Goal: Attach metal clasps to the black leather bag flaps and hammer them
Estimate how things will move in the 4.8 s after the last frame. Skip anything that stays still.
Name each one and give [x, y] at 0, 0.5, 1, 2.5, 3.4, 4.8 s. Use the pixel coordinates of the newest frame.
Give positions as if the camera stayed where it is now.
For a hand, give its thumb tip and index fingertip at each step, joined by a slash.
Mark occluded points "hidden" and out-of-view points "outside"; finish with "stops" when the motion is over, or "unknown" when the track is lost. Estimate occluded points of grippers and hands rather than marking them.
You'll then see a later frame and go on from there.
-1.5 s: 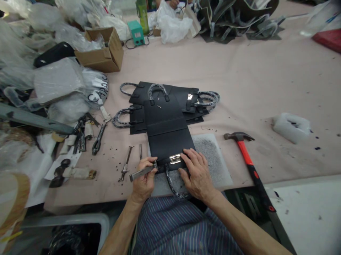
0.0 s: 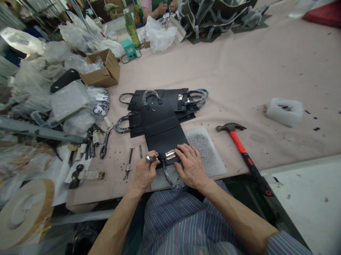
red and black claw hammer: [242, 152] [242, 152] [240, 158] [242, 149] stops
flat metal punch with crosspiece: [152, 159] [153, 157] [152, 155] [152, 158] [129, 163] [167, 153]
left hand: [156, 161]/[157, 158] [156, 161]/[158, 158] [155, 162]/[157, 160] [156, 160]/[157, 157] [140, 163]/[140, 161] [178, 154]/[176, 151]
right hand: [177, 162]/[174, 151] [211, 149]/[213, 139] [232, 155]/[235, 159] [200, 154]/[200, 141] [182, 163]/[181, 149] [184, 171]/[183, 159]

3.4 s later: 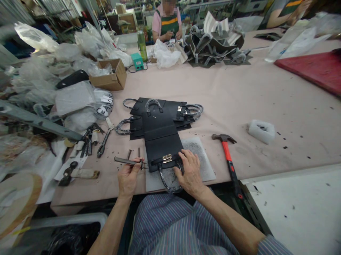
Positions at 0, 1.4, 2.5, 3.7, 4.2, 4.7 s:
red and black claw hammer: [229, 159] [229, 159] [229, 159] [229, 159] [229, 160] [215, 152]
flat metal punch with crosspiece: [129, 162] [166, 156] [170, 157] [172, 153] [174, 150] [175, 151]
left hand: [140, 163]/[139, 161] [175, 157]/[174, 155] [177, 158]/[177, 156] [177, 156]/[179, 155] stops
right hand: [178, 167]/[178, 154] [179, 175]/[179, 164] [179, 174]/[180, 163] [183, 173]/[182, 163] [226, 161]/[226, 159] [216, 156]/[221, 165]

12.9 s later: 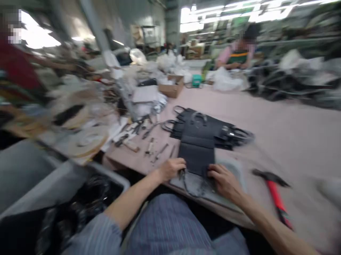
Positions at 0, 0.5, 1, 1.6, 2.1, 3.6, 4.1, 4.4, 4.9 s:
flat metal punch with taped end: [160, 153] [160, 153] [160, 153] [160, 153] [165, 153] [184, 155] [183, 156] [183, 158] [183, 159]
left hand: [182, 168]/[188, 171] [186, 166]/[192, 169] [184, 167]/[191, 169] [160, 145]/[161, 144] [165, 155]/[163, 155] [194, 159]/[193, 158] [193, 160]/[192, 159] [192, 161]/[192, 160] [192, 163]/[194, 158]

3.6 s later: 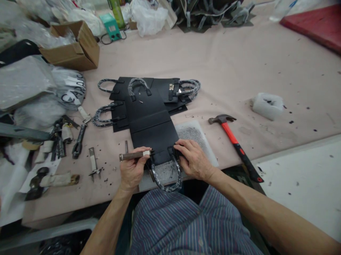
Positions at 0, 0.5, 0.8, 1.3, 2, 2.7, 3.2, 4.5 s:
flat metal punch with taped end: [135, 155] [136, 155] [137, 159] [137, 164] [138, 161] [143, 159] [140, 158] [143, 153]
left hand: [148, 154]/[146, 151] [148, 155]/[148, 153] [148, 156]/[147, 153] [149, 158]/[147, 152] [150, 157]/[148, 153] [153, 155]/[153, 151] stops

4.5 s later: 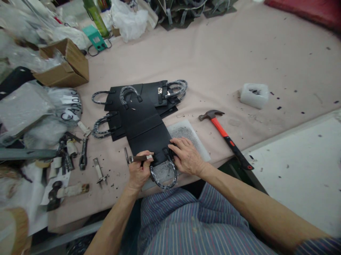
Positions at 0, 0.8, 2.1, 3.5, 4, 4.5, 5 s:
red and black claw hammer: [225, 136] [222, 134] [192, 155] [213, 139] stops
flat metal punch with taped end: [142, 158] [149, 156] [150, 154] [134, 159] [142, 160] [144, 159] [149, 156]
right hand: [175, 157]/[168, 148] [220, 140]/[222, 134] [193, 165]/[206, 172] [170, 153]/[164, 145] stops

